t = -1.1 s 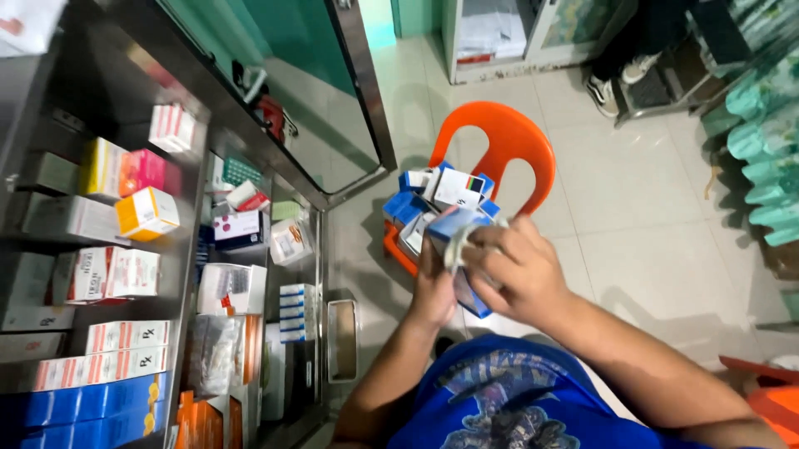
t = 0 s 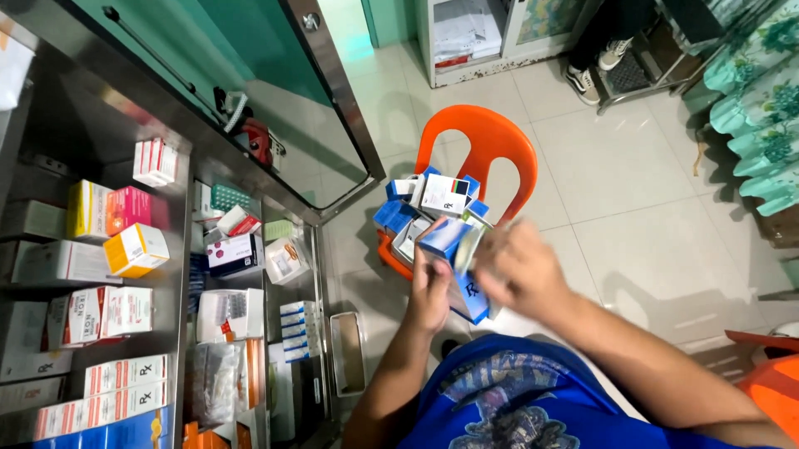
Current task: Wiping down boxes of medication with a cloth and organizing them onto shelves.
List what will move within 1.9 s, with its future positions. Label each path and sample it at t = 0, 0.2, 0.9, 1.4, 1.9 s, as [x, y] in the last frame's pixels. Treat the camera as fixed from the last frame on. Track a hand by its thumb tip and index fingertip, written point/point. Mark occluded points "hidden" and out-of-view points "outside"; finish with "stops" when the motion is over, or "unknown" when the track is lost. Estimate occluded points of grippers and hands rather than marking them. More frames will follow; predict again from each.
blue and white medicine box: [454, 268] [452, 260] [560, 246] [643, 254] [687, 272]
pale wiping cloth: [468, 246] [455, 269] [587, 252] [681, 230] [732, 271]
left hand: [447, 260]/[429, 218] [446, 263]/[435, 220] [569, 259]/[531, 205] [654, 260]/[599, 209] [699, 274]/[636, 229]
right hand: [470, 273]/[476, 263] [465, 287]/[466, 278] [587, 264]/[589, 260] [673, 242]/[680, 239] [729, 275]/[742, 277]

